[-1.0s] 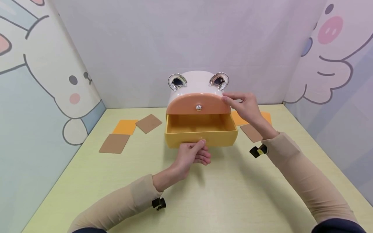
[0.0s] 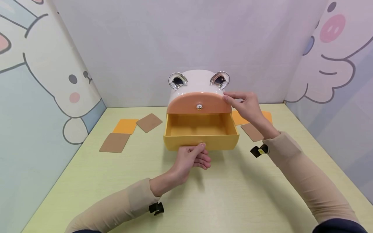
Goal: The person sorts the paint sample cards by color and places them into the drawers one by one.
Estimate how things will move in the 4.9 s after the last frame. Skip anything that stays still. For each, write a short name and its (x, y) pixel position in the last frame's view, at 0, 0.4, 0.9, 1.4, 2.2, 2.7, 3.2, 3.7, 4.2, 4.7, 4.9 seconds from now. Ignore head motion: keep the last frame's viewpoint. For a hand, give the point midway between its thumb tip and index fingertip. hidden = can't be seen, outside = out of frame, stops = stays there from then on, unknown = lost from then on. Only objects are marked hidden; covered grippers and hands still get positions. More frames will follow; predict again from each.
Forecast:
brown paint sample card: (115, 143) (115, 143) (115, 143) (115, 143) (115, 143) (115, 143) (121, 143) (121, 143) (124, 137) (132, 131) (136, 126)
left hand: (208, 150) (207, 152) (208, 153) (217, 168) (136, 117) (118, 137) (117, 139) (117, 138) (120, 131) (131, 124) (135, 122)

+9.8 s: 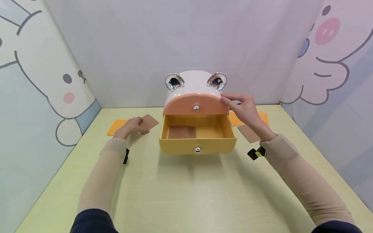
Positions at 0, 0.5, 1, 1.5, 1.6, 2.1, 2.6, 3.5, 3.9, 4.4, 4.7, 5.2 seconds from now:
brown paint sample card: (147, 123) (147, 123) (146, 130) (147, 131) (146, 131) (144, 131) (141, 126) (142, 124) (149, 124) (165, 125) (172, 125) (181, 126)
left hand: (144, 125) (144, 127) (142, 134) (147, 132) (147, 132) (145, 131) (140, 126) (142, 125) (151, 127) (166, 129) (172, 129) (182, 130)

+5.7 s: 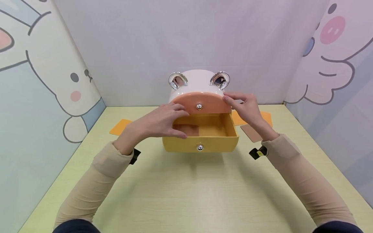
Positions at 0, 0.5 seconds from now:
left hand: (187, 128) (181, 115)

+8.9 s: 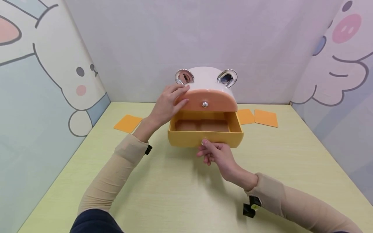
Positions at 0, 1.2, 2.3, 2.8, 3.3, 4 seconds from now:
yellow drawer: (205, 129) (205, 122) (205, 119) stops
right hand: (200, 147) (201, 130) (201, 124) (197, 139) (199, 137) (199, 140)

